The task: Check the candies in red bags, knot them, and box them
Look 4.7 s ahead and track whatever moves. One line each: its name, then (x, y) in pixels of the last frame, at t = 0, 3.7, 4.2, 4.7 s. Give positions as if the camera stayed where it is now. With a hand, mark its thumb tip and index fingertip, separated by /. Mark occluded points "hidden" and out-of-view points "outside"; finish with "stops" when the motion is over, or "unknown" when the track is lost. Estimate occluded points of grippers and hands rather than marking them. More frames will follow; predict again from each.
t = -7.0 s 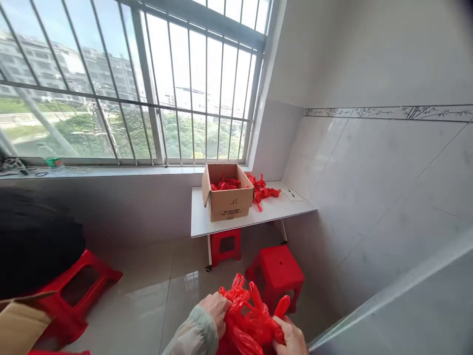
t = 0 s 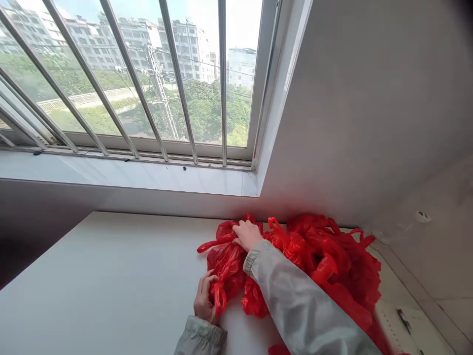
red plastic bag with candies: (226, 268) (233, 286) stops
knotted red plastic bag: hidden outside outside (321, 346)
right hand: (236, 241)/(237, 233) outside outside outside/(355, 329)

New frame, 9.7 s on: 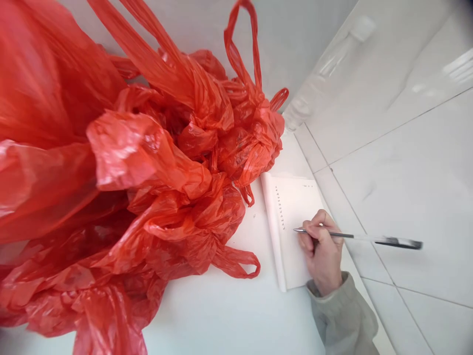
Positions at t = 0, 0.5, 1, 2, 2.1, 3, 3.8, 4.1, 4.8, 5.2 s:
black pen: (344, 236) (295, 284) (292, 292) (286, 309) stops
right hand: (308, 224)/(319, 236) (281, 257)/(300, 274) (214, 353)/(227, 316) unknown

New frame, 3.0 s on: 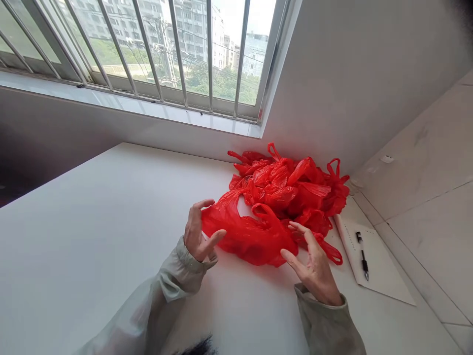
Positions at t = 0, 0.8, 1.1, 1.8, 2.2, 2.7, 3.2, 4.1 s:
red plastic bag with candies: (248, 232) (253, 230) (250, 261) (232, 221) (234, 234) (235, 230) (224, 224) (244, 231)
left hand: (223, 224)/(213, 203) (207, 198)/(201, 195) (208, 251)/(235, 230) (183, 213)/(199, 178) (193, 231)/(209, 204) (189, 230)/(208, 209) (167, 171)/(150, 148) unknown
right hand: (281, 246)/(287, 224) (322, 233)/(328, 233) (305, 269)/(289, 268) (287, 241)/(281, 204) (282, 241)/(267, 208) (270, 233)/(266, 203) (269, 215)/(261, 185) (276, 231)/(265, 202)

